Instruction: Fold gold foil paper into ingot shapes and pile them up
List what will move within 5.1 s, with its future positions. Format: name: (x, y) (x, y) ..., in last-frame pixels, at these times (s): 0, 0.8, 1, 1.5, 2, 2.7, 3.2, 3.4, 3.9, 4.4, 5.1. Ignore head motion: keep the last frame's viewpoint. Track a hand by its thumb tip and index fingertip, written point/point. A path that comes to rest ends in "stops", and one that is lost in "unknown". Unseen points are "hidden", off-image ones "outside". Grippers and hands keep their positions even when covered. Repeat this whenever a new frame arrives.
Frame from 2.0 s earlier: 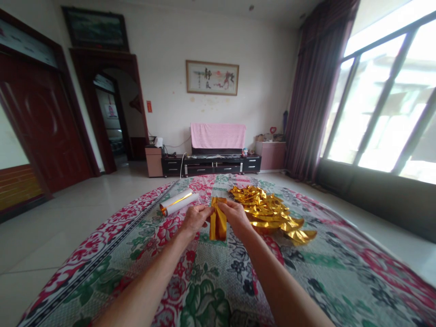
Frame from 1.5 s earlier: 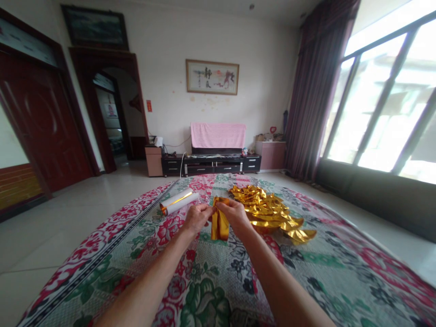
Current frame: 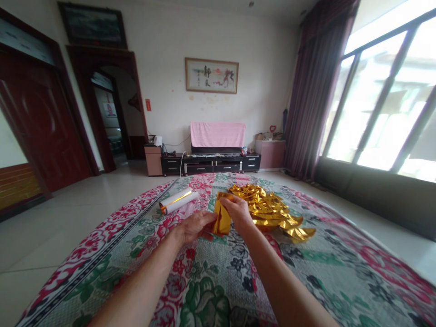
left hand: (220, 214)/(226, 224) (220, 214)/(224, 225) (221, 213)/(224, 224) (221, 212)/(224, 222) (221, 211)/(224, 219) (222, 214)/(226, 221) (224, 217)/(225, 224) stops
right hand: (221, 199)/(222, 202) (221, 198)/(223, 202) (221, 197)/(223, 200) (221, 197)/(222, 200) (216, 204)/(218, 204) (215, 206)/(219, 207) (216, 203)/(221, 205) (217, 203)/(222, 204) (218, 200)/(224, 200) (220, 199)/(223, 200) (223, 197)/(226, 198)

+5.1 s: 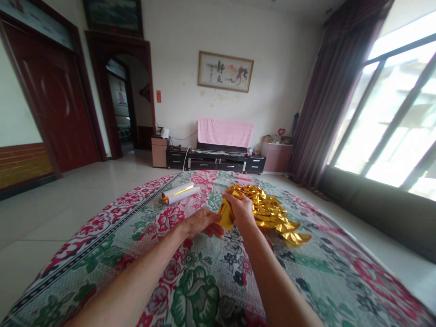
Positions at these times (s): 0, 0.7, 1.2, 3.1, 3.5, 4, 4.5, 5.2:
gold foil sheet with white backing: (227, 213) (220, 214) (218, 210) (212, 206) (209, 206) (209, 206) (210, 209) (211, 212)
left hand: (224, 216)/(225, 227) (218, 209)/(216, 214) (216, 207)/(215, 211) (201, 190)/(213, 202) (209, 202)/(210, 202) (208, 203)/(210, 204) unknown
right hand: (224, 194)/(227, 195) (216, 199)/(218, 202) (227, 192)/(218, 198) (214, 205)/(214, 205) (216, 200)/(215, 201) (218, 200)/(214, 199) (216, 203)/(213, 204) (219, 207)/(218, 203)

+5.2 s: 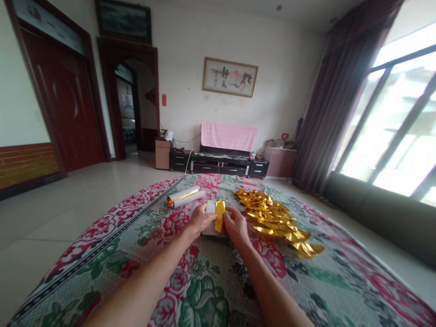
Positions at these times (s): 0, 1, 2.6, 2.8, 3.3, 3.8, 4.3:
gold foil sheet with white backing: (217, 218) (219, 226) (220, 228) stops
left hand: (218, 216)/(216, 213) (218, 221)/(222, 222) (219, 233)/(223, 231) unknown
right hand: (225, 213)/(225, 209) (224, 220)/(222, 221) (227, 225)/(223, 220) (227, 225)/(223, 222) (226, 227)/(222, 224) (224, 230)/(221, 224) (221, 237)/(221, 220)

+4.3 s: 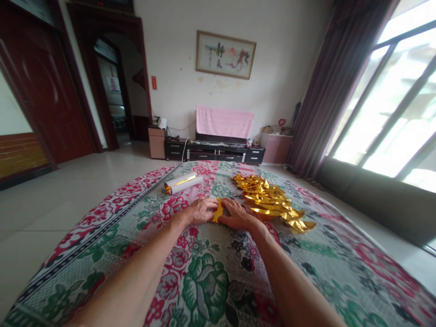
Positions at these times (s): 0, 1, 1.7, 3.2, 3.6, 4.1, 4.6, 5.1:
left hand: (212, 213)/(220, 212) (214, 214)/(222, 211) (211, 214)/(221, 209) (212, 210)/(217, 207) (208, 207)/(217, 204) (215, 209)/(221, 201) (220, 214)/(222, 208) (214, 213)/(219, 205)
right hand: (219, 218)/(219, 203) (222, 215)/(220, 198) (219, 217)/(217, 203) (220, 211)/(219, 203) (231, 213)/(220, 200) (229, 202)/(225, 193) (230, 209)/(228, 189) (235, 210)/(229, 191)

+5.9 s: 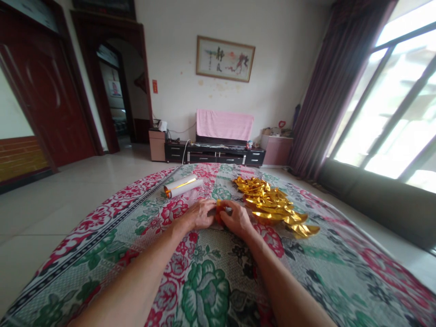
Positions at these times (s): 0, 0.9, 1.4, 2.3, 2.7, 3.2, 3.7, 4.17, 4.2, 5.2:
left hand: (215, 215)/(222, 210) (217, 218)/(224, 210) (218, 218)/(222, 209) (218, 220)/(222, 211) (219, 219)/(222, 210) (219, 219)/(222, 208) (208, 209)/(211, 197) (208, 203)/(207, 204) (208, 204)/(207, 205) (211, 203)/(215, 203)
right hand: (225, 212)/(220, 210) (224, 215)/(217, 213) (224, 217)/(220, 213) (225, 230)/(226, 208) (223, 214)/(219, 206) (224, 216)/(223, 203) (222, 218)/(215, 213) stops

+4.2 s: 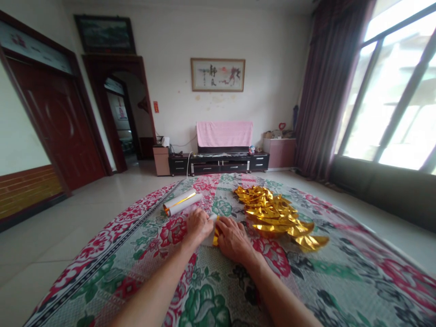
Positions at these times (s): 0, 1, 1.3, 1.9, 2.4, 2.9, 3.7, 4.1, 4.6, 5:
left hand: (208, 219)/(207, 220) (210, 218)/(215, 217) (210, 219)/(216, 220) (211, 218)/(216, 221) (211, 219)/(215, 223) (211, 219)/(216, 223) (209, 221)/(217, 222) (205, 222)/(215, 220) (207, 219)/(214, 218) (207, 223)/(217, 216)

